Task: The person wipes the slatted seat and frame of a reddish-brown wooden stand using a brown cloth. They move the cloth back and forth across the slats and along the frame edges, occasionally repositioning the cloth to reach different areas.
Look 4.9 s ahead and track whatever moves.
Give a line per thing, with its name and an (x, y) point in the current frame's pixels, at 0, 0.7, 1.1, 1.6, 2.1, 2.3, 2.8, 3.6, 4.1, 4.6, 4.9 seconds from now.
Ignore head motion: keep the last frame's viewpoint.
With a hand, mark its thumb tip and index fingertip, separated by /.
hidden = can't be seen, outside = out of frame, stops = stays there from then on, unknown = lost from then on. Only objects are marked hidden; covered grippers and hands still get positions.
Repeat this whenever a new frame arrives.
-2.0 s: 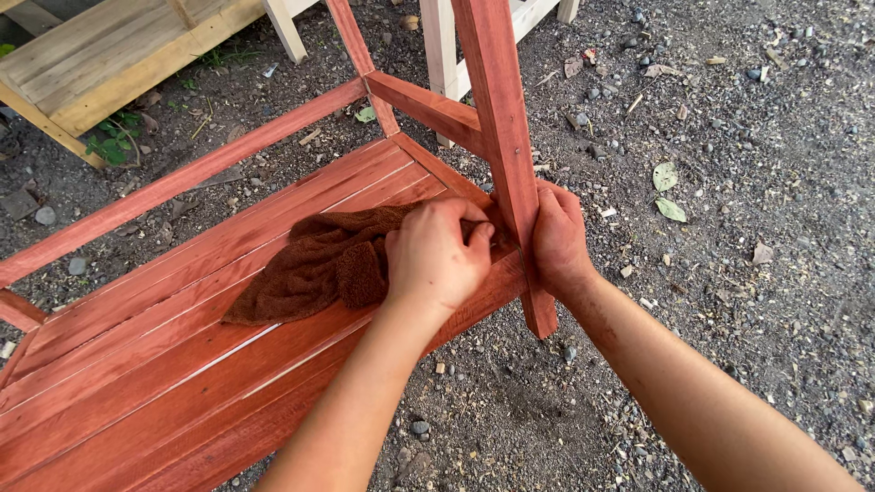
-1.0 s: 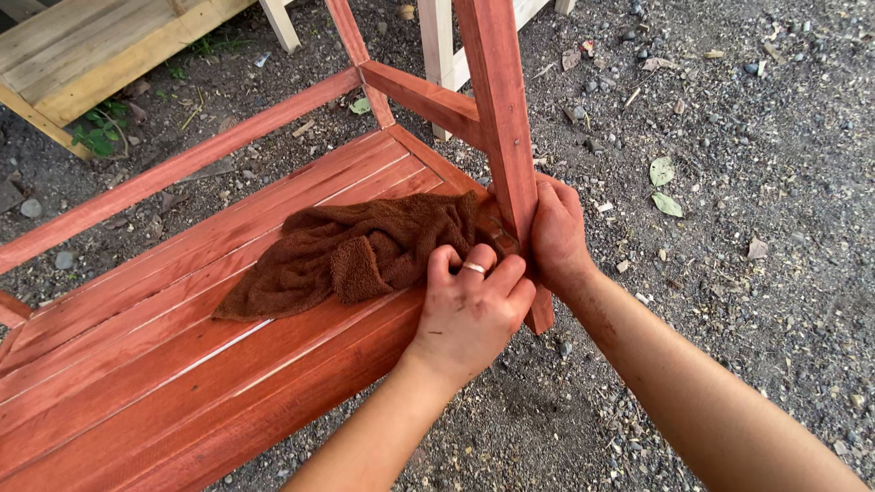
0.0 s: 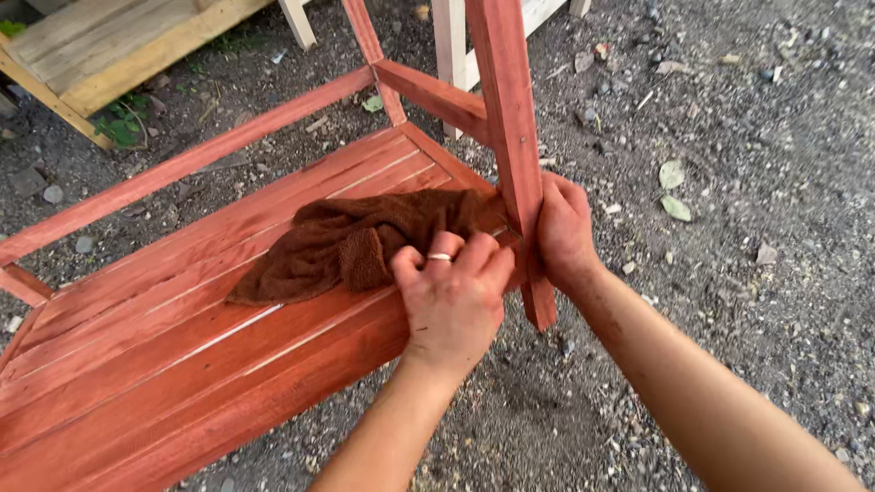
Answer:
brown cloth: (358, 246) (355, 244) (351, 245) (339, 238) (283, 251) (300, 231) (164, 154) outside (404, 164) outside (80, 287)
left hand: (501, 285)/(505, 291) (487, 297)/(494, 291) (483, 310)/(489, 300) (439, 233)/(400, 193) (397, 213)/(367, 188) (354, 207)/(314, 187) (189, 83)/(191, 41) (19, 359)/outside (48, 398)/outside (44, 405)/outside (47, 399)/outside
right hand: (541, 180)/(508, 192) (513, 212)/(502, 192) (513, 213)/(501, 193) (469, 201)/(484, 174) (342, 220)/(330, 185) (351, 223)/(344, 132) (252, 123)/(236, 102) (23, 357)/(10, 332) (406, 161)/(407, 145) outside (172, 272)/(173, 257)

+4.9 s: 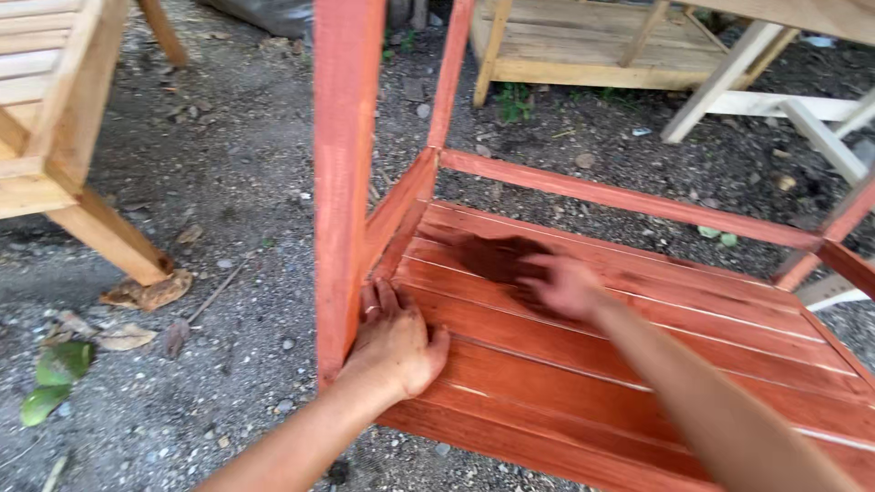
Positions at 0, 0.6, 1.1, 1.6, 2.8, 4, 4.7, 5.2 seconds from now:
brown cloth: (503, 262) (535, 268) (398, 253) (416, 255) (508, 271) stops
left hand: (440, 328)/(387, 286) (455, 332)/(401, 281) (448, 334)/(404, 280) (459, 326)/(408, 274) (461, 328)/(412, 276) stops
right hand: (524, 281)/(521, 265) (532, 295)/(536, 277) (414, 271)/(411, 255) (441, 258)/(453, 233) (441, 252)/(423, 244) (445, 253)/(428, 243) (443, 254)/(431, 229) (448, 258)/(426, 249)

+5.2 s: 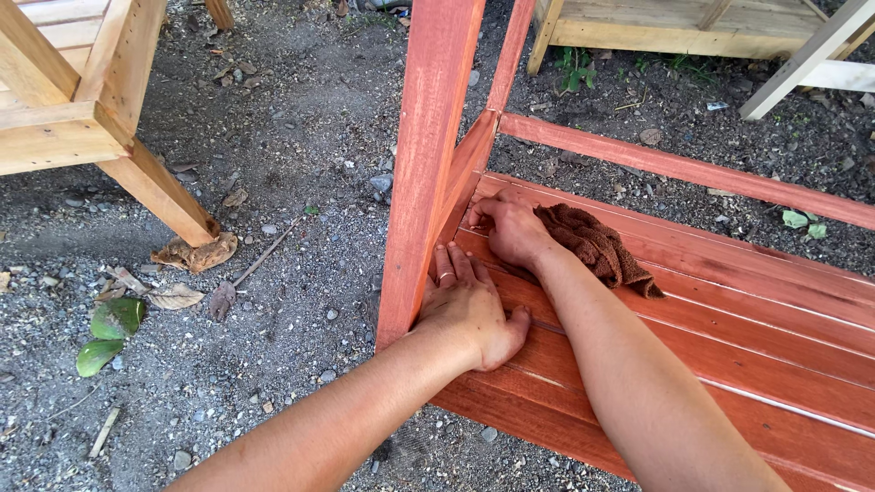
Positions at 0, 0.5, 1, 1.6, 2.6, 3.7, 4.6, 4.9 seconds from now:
brown cloth: (593, 247) (593, 247) (593, 247) (593, 247) (593, 247) (593, 247) (593, 247) (544, 245)
left hand: (520, 314)/(469, 254) (521, 312)/(470, 252) (521, 312)/(468, 252) (523, 312)/(470, 253) (522, 312)/(471, 253) (522, 317)/(469, 251) (532, 343)/(506, 336) (531, 341)/(505, 333)
right hand: (501, 235)/(476, 224) (495, 233)/(473, 222) (494, 236)/(476, 228) (477, 230)/(476, 222) (480, 220)/(476, 215) (436, 227)/(434, 213) (454, 257)/(425, 241) (549, 240)/(548, 201)

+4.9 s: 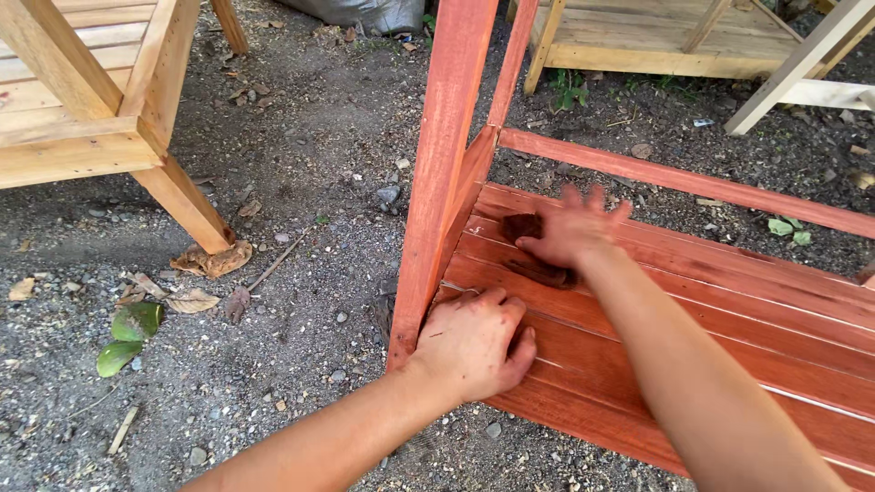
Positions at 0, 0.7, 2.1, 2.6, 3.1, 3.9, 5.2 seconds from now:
brown cloth: (539, 249) (502, 242) (513, 230) (552, 222) (552, 224) (553, 217) (511, 231)
right hand: (544, 247)/(542, 211) (482, 239)/(478, 217) (500, 223)/(524, 202) (478, 232)/(476, 228) (494, 220)/(500, 224) (464, 233)/(470, 185) (490, 239)/(481, 225)

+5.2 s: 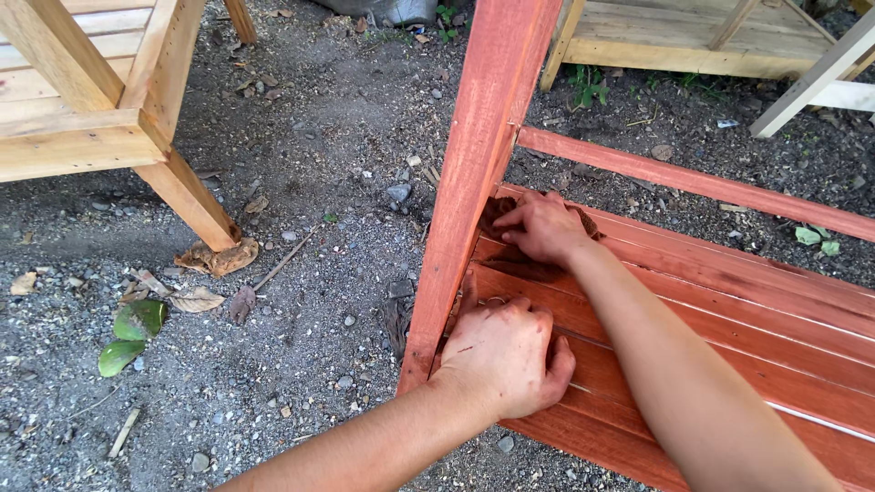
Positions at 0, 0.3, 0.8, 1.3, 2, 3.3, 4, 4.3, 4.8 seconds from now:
brown cloth: (530, 239) (609, 265) (520, 215) (861, 341) (524, 323) (785, 222) (730, 379) (741, 342) (754, 298)
left hand: (559, 347)/(526, 348) (559, 346)/(530, 346) (554, 335)/(531, 242) (538, 330)/(530, 256) (566, 261)/(573, 261) (809, 139)/(844, 136) (724, 220)/(695, 220) (707, 189)/(689, 201) (691, 249)/(661, 237)
right hand: (504, 243)/(495, 229) (622, 277)/(628, 263) (475, 251)/(481, 239) outside (485, 353)/(491, 320) (874, 227)/(761, 212) (708, 409)/(770, 353) (518, 332)/(534, 285) (740, 279)/(754, 254)

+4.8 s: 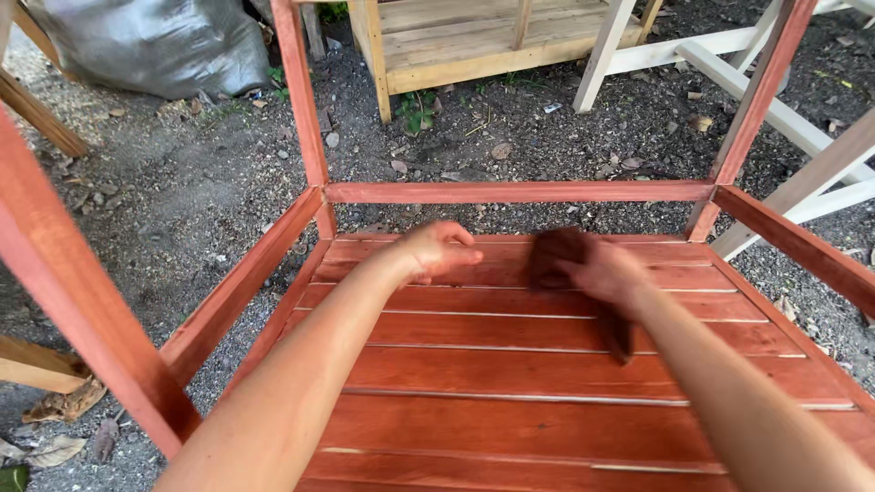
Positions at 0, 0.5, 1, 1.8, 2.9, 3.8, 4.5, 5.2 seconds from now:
brown cloth: (571, 273) (451, 232) (635, 253) (510, 239) hidden hidden (461, 249) (547, 249)
left hand: (486, 257)/(473, 248) (469, 220)/(445, 190) (667, 279)/(642, 226) (531, 244)/(509, 230) (800, 321)/(785, 299) (732, 273)/(710, 248) (487, 253)/(450, 224) (563, 267)/(539, 238)
right hand: (551, 262)/(566, 233) (617, 238)/(607, 239) (704, 252)/(691, 247) (714, 242)/(704, 231) (770, 184)/(722, 199) (714, 219)/(702, 208) (614, 211)/(609, 204) (584, 230)/(588, 229)

